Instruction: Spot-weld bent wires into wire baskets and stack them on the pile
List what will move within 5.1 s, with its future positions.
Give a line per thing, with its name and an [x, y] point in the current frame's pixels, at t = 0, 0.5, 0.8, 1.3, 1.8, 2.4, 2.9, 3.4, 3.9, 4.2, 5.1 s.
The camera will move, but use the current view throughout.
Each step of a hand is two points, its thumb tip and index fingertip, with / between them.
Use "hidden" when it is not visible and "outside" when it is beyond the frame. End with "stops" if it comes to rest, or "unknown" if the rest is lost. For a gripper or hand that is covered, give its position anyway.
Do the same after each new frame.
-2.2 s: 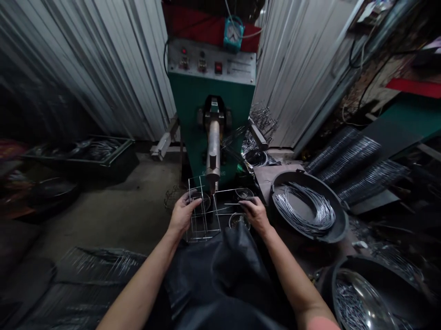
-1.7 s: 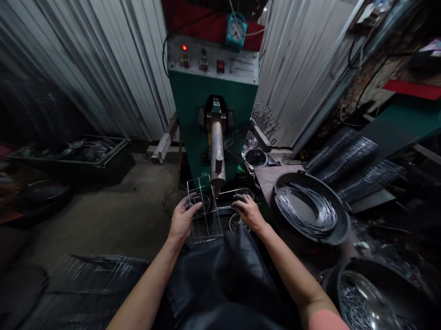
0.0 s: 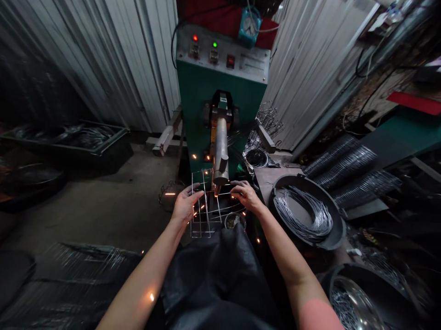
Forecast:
wire basket with arched handles: [209, 207] [209, 208] [210, 208] [189, 240] [193, 245] [209, 216] [208, 218] [178, 264] [200, 288] [217, 272] [205, 253]
left hand: [204, 192]/[199, 185] [205, 193]/[200, 185] [205, 193]/[200, 185] [177, 238]/[172, 225] [185, 238]/[177, 229] [204, 204]/[196, 199] [205, 201]/[197, 197] [139, 238]/[134, 235] [166, 265]/[178, 262] [190, 302]/[187, 271] [196, 258]/[185, 249]
right hand: [231, 194]/[229, 195] [232, 195]/[229, 194] [234, 196]/[232, 189] [241, 240]/[238, 220] [242, 237]/[242, 227] [242, 196]/[242, 196] [242, 194]/[242, 195] [264, 241]/[251, 237] [272, 266]/[266, 263] [271, 227]/[266, 231] [250, 219]/[252, 224]

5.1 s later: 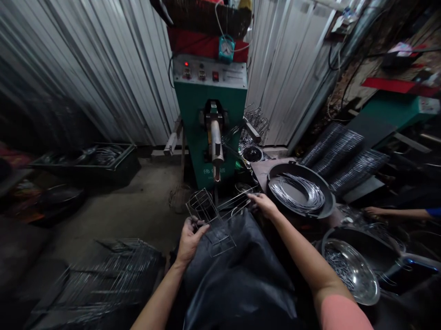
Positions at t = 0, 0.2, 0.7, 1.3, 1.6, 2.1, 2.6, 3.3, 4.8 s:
wire basket with arched handles: [214, 223] [217, 220] [212, 207] [214, 197] [214, 196] [216, 195] [216, 195] [213, 190] [212, 191]
left hand: [207, 225]/[198, 221] [212, 222]/[202, 217] [207, 205]/[198, 202] [210, 192]/[201, 190] [209, 190]/[201, 189] [210, 187]/[202, 185] [210, 187]/[204, 187] [208, 184]/[201, 185] [208, 181]/[201, 182]
right hand: [247, 195]/[249, 200] [247, 200]/[249, 196] [228, 190]/[228, 191] [227, 181]/[228, 183] [227, 179]/[228, 180] [228, 178]/[229, 179] [230, 184]/[232, 184] [225, 181]/[230, 181] [224, 178]/[228, 179]

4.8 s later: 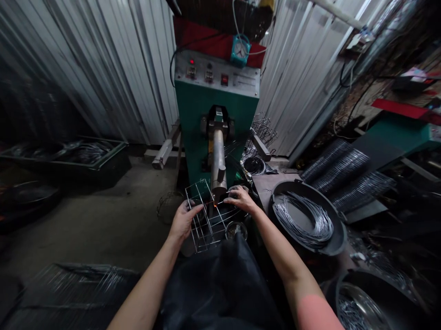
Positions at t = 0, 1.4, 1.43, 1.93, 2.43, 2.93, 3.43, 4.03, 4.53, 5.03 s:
wire basket with arched handles: [208, 217] outside outside [205, 329] [209, 318] [214, 300] [216, 298] [224, 281] [225, 275] [224, 275]
left hand: [203, 206]/[195, 204] [191, 224]/[195, 206] [193, 222]/[196, 205] [203, 227]/[205, 217] [201, 223]/[206, 214] [203, 214]/[207, 209] [203, 212]/[208, 209] stops
right hand: [223, 200]/[228, 200] [236, 215]/[231, 205] [237, 214]/[232, 204] [231, 218]/[228, 218] [231, 217]/[223, 209] [230, 209]/[223, 205] [229, 208]/[223, 206] [229, 205]/[227, 207] [228, 206]/[228, 208] [229, 206]/[229, 210]

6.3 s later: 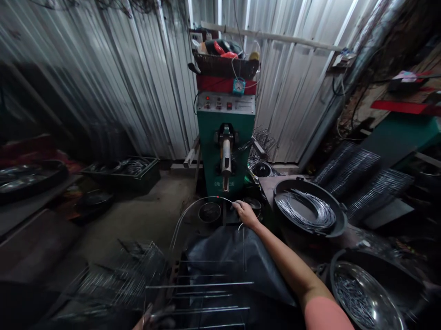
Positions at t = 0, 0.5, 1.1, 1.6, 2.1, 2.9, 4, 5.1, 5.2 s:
wire basket with arched handles: [201, 289] [201, 257] [210, 240] [211, 234] [209, 234] [209, 221] [210, 213] [207, 208] [207, 211]
small bent wire piece: hidden hidden hidden hidden [234, 208] [228, 199] [228, 193] hidden hidden
right hand: [234, 202]/[232, 210] [246, 209]/[243, 208] [347, 293]/[345, 294] [350, 279]/[349, 283] [235, 207]/[235, 214] [230, 198]/[230, 204] [229, 191]/[228, 196] [232, 190]/[235, 196] [235, 196]/[238, 202]

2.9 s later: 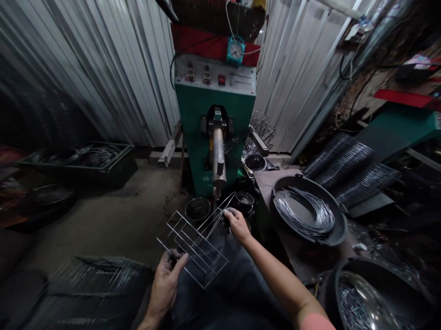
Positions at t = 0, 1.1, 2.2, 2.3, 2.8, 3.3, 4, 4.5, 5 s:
wire basket with arched handles: [196, 245] [197, 232] [194, 225] [193, 229] [174, 282] [200, 287] [178, 284] [168, 295] [196, 250]
small bent wire piece: [221, 211] [221, 202] hidden hidden hidden hidden hidden hidden hidden
left hand: [187, 256]/[178, 256] [189, 236]/[182, 239] [185, 229]/[176, 230] [184, 232]/[176, 232] [122, 299]/[127, 299] [167, 299]/[164, 306] outside/[157, 318] [172, 322]/[159, 311] [190, 264]/[177, 256]
right hand: [224, 210]/[223, 217] [222, 200]/[221, 205] [225, 197]/[229, 204] [230, 205]/[233, 212] [247, 277]/[245, 273] outside/[236, 322] outside/[181, 325] [346, 300]/[346, 294] [360, 320]/[354, 319]

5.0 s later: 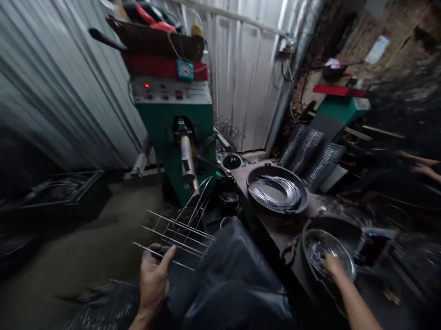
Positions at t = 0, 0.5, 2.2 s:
wire basket with arched handles: [178, 237] [181, 252] [181, 234]
small bent wire piece: hidden [237, 237] [199, 200]
left hand: [173, 247]/[161, 246] [175, 266]/[167, 266] [173, 237]/[168, 241]
right hand: [326, 261]/[322, 262] [238, 237]/[237, 238] [199, 198]/[202, 204]

